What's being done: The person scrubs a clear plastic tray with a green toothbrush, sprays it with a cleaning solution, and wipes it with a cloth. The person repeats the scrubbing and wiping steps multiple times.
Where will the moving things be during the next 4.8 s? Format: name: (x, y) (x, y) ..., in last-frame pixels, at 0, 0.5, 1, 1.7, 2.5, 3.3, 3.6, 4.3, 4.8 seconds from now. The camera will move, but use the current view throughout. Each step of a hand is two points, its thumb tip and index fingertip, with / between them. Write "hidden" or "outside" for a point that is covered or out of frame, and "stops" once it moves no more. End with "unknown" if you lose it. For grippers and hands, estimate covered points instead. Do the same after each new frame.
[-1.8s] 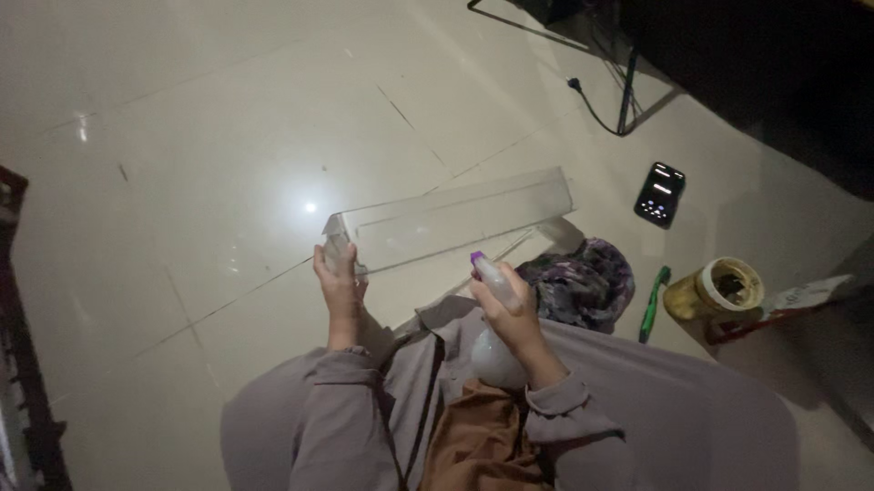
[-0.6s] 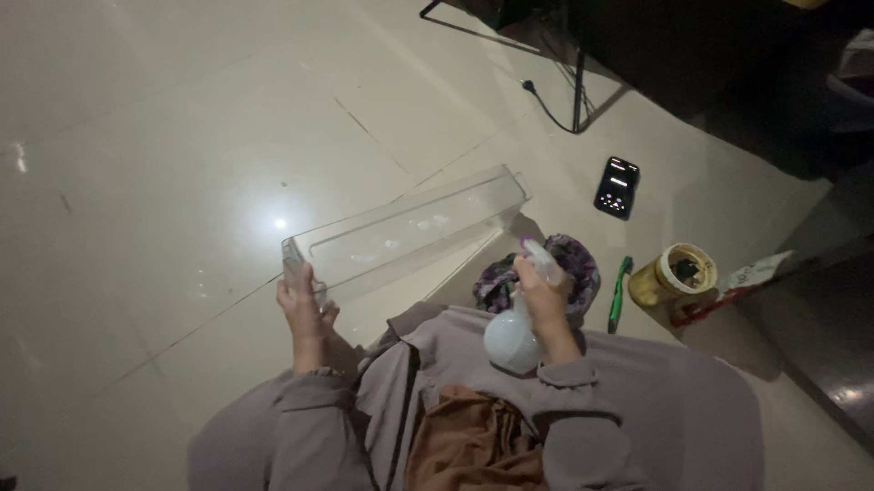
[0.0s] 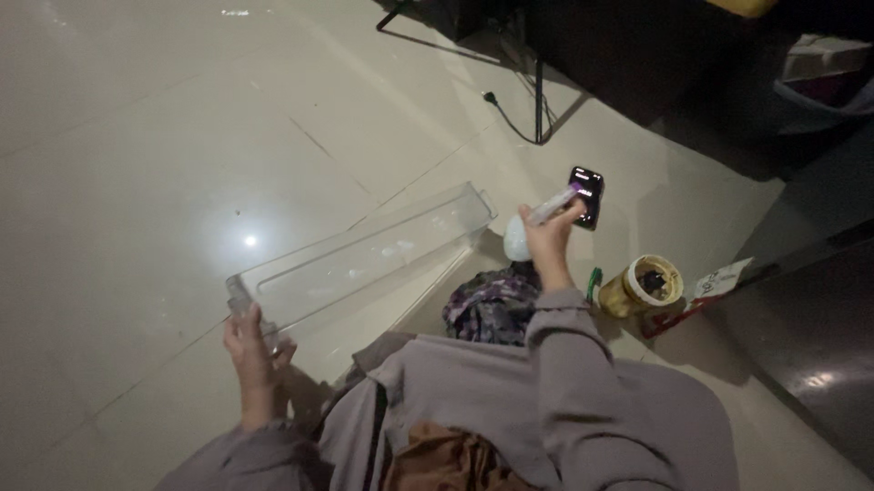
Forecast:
white spray bottle with purple nozzle: (533, 225) (522, 227) (519, 238) stops
green toothbrush: (593, 288) (593, 288) (592, 302) (546, 133) (443, 279) (342, 310) (344, 315) (337, 327) (330, 318)
left hand: (259, 310)/(233, 320) (253, 311)/(232, 321) (266, 317)/(250, 321) (269, 307)/(245, 316) (268, 304)/(244, 316) (271, 307)/(252, 318) stops
right hand: (523, 211)/(569, 197) (510, 236)/(555, 210) (572, 303)/(598, 296) (533, 188)/(534, 158) (448, 303)/(448, 281) (363, 337)/(354, 311) (367, 338)/(360, 320) (362, 348)/(355, 328) (348, 337)/(340, 319)

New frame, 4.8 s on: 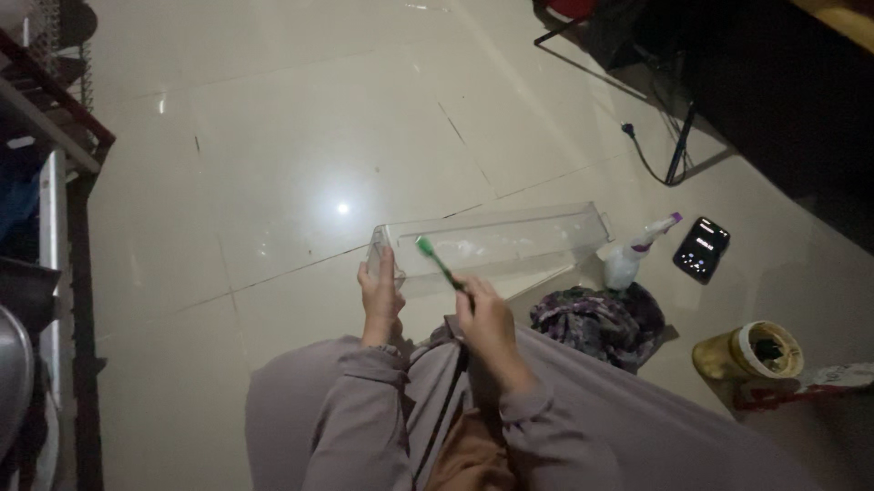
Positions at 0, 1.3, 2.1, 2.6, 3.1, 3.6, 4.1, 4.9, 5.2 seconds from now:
clear plastic tray: (492, 247) (494, 251) (488, 248) (486, 249) (479, 253) (479, 253) (481, 270) stops
green toothbrush: (447, 273) (438, 289) (467, 272) (446, 298) (508, 286) (474, 276) (494, 281) (495, 289) (514, 291)
left hand: (388, 251)/(365, 261) (385, 252)/(363, 261) (384, 254)/(361, 262) (383, 253)/(358, 261) (370, 258)/(349, 263) (366, 260)/(361, 263) (360, 262)/(366, 271) (365, 263)/(358, 267) (366, 253)/(344, 261)
right hand: (457, 295)/(453, 278) (463, 307)/(458, 292) (470, 295)/(469, 284) (469, 316)/(467, 303) (509, 306)/(507, 293) (486, 297)/(486, 282) (500, 300)/(503, 285) (512, 310)/(510, 292) (529, 311)/(529, 298)

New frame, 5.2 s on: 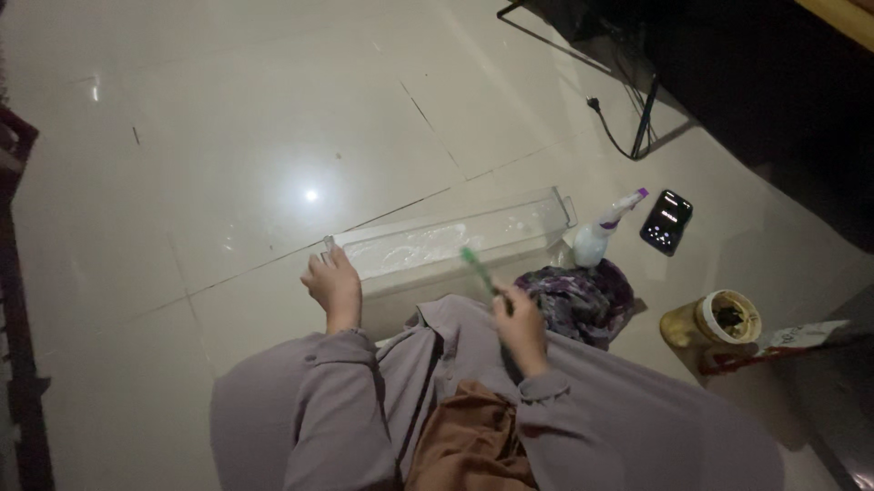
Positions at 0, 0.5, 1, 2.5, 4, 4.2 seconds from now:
green toothbrush: (488, 280) (491, 252) (436, 263) (374, 273) (420, 245) (376, 255)
left hand: (335, 248)/(313, 257) (400, 243)/(365, 221) (396, 235)/(361, 220) (332, 258)/(334, 254) (334, 263)/(329, 256) (334, 265)/(327, 258)
right hand: (503, 299)/(503, 285) (491, 278)/(492, 267) (450, 277)/(450, 269) (390, 283)/(379, 272) (430, 257)/(430, 250) (399, 263)/(393, 252)

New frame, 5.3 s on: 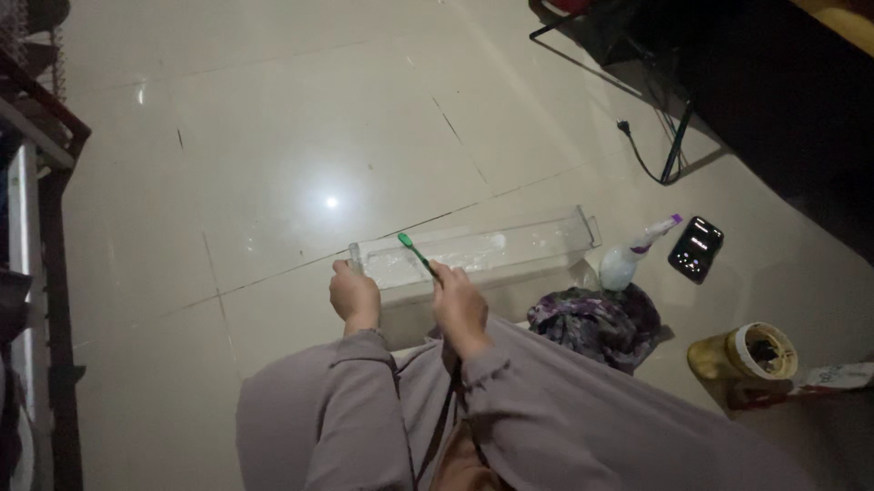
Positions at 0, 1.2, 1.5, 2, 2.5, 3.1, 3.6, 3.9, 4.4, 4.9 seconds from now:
clear plastic tray: (472, 267) (479, 264) (476, 263) (468, 265) (454, 268) stops
green toothbrush: (426, 265) (407, 281) (433, 280) (437, 291) (470, 285) (504, 267) (479, 280) (510, 260) (523, 254) (463, 243)
left hand: (353, 272)/(346, 268) (361, 271)/(353, 259) (359, 271)/(350, 259) (350, 272)/(344, 259) (333, 268)/(331, 265) (325, 273)/(319, 270) (395, 245)/(369, 223) (432, 251)/(410, 236) (433, 253)/(410, 242) (427, 254)/(385, 242)
right hand: (433, 284)/(431, 272) (431, 304)/(421, 285) (445, 305)/(440, 286) (453, 310)/(448, 293) (486, 303)/(481, 290) (514, 287)/(510, 275) (499, 302)/(491, 286) (525, 274)/(516, 261) (537, 264)/(531, 250) (490, 254)/(473, 242)

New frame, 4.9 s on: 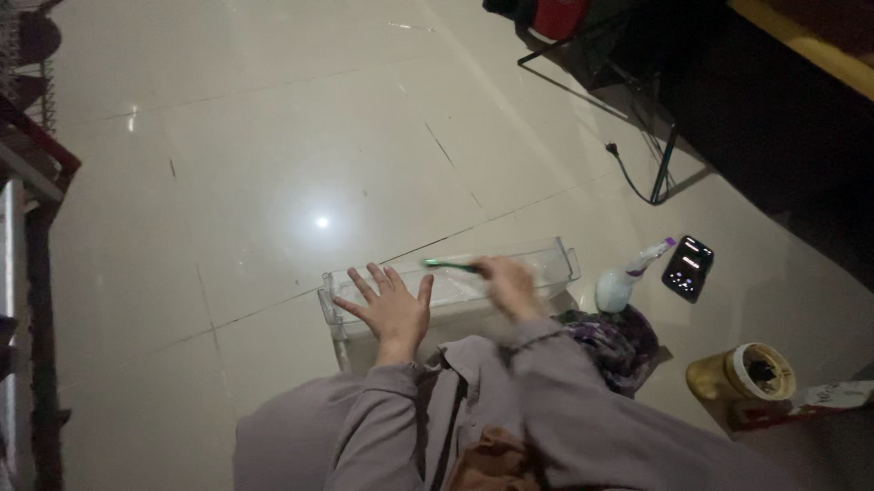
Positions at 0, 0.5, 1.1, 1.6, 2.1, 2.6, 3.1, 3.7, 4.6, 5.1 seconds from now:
white spray bottle with purple nozzle: (625, 280) (625, 280) (647, 276) (652, 254) stops
green toothbrush: (462, 266) (492, 267) (567, 265) (562, 265) (550, 265) (512, 270) (551, 267) (549, 270) (576, 284) (573, 289)
right hand: (488, 277)/(471, 265) (519, 278)/(504, 271) (571, 282)/(568, 270) (568, 283)/(568, 270) (565, 283)/(567, 273) (530, 277)/(532, 279) (555, 283)/(552, 276) (554, 287)/(559, 280) (580, 299)/(584, 285) (577, 308)/(581, 297)

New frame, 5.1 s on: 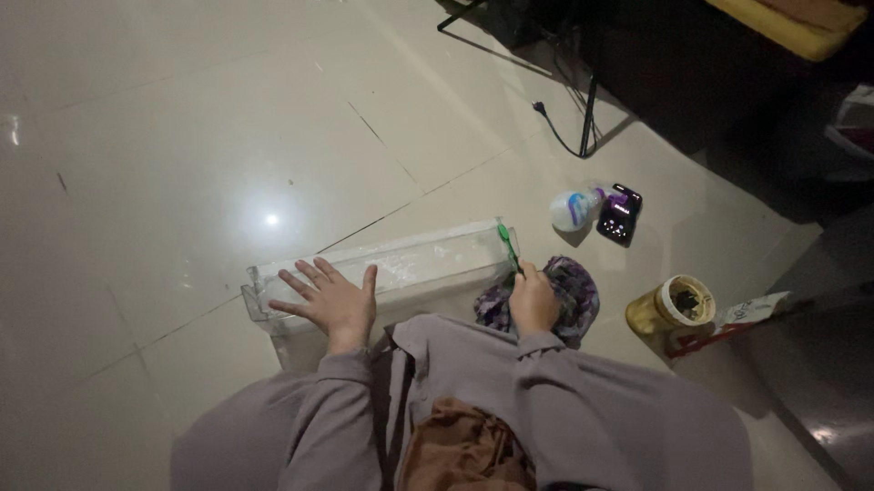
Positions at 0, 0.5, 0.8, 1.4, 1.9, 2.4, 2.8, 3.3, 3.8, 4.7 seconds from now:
green toothbrush: (513, 256) (509, 278) (493, 272) (497, 262) (501, 259) (508, 258) (510, 274) (530, 245) (571, 206) (489, 287)
left hand: (369, 271)/(313, 261) (368, 268)/(315, 257) (362, 262)/(317, 255) (381, 266)/(357, 252) (379, 265)/(359, 256) (379, 265)/(359, 253) (383, 267)/(353, 251) (531, 427)/(498, 413) (542, 438)/(548, 443) (370, 278)/(340, 261)
right hand: (518, 274)/(521, 263) (515, 297)/(516, 284) (503, 293)/(504, 277) (506, 280)/(506, 265) (512, 278)/(510, 265) (514, 276)/(515, 264) (518, 292)/(519, 278) (532, 255)/(528, 249) (573, 211)/(563, 215) (499, 310)/(495, 288)

